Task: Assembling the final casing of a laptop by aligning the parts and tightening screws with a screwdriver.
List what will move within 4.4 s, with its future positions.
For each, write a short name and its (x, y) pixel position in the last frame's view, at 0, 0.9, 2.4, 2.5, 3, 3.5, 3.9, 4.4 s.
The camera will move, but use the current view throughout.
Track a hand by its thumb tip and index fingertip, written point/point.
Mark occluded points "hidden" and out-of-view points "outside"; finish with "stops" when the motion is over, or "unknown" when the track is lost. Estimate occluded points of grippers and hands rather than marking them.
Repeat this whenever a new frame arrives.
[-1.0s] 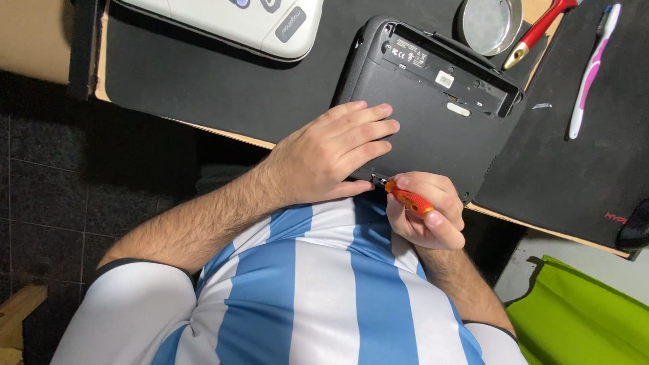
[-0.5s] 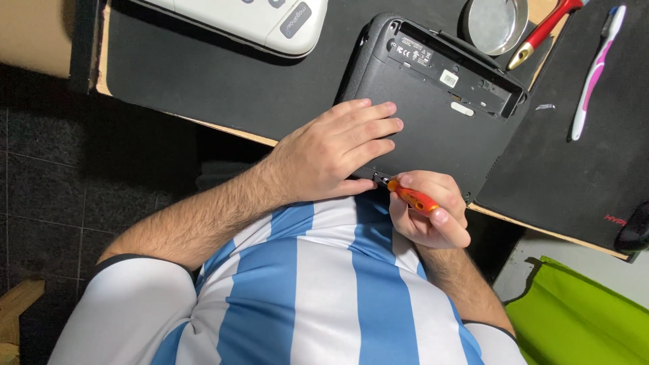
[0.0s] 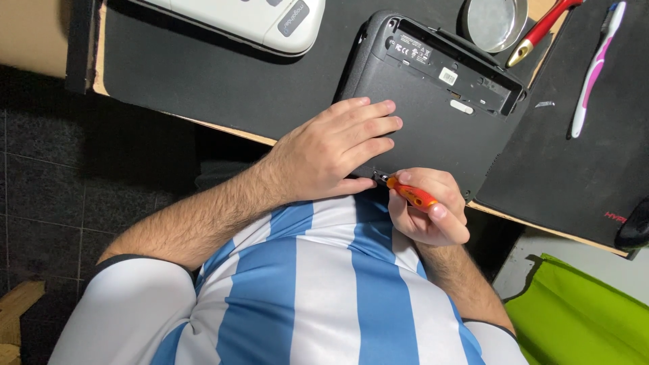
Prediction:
left hand: (379, 183)/(391, 143) (379, 183)/(394, 143) (378, 181)/(393, 144) (379, 182)/(394, 144) (377, 178)/(399, 123) stops
right hand: (392, 191)/(432, 214) (392, 189)/(430, 209) (389, 190)/(420, 200) (383, 187)/(403, 193) (390, 187)/(430, 199) (395, 189)/(420, 196) (386, 187)/(424, 203) (394, 187)/(415, 197)

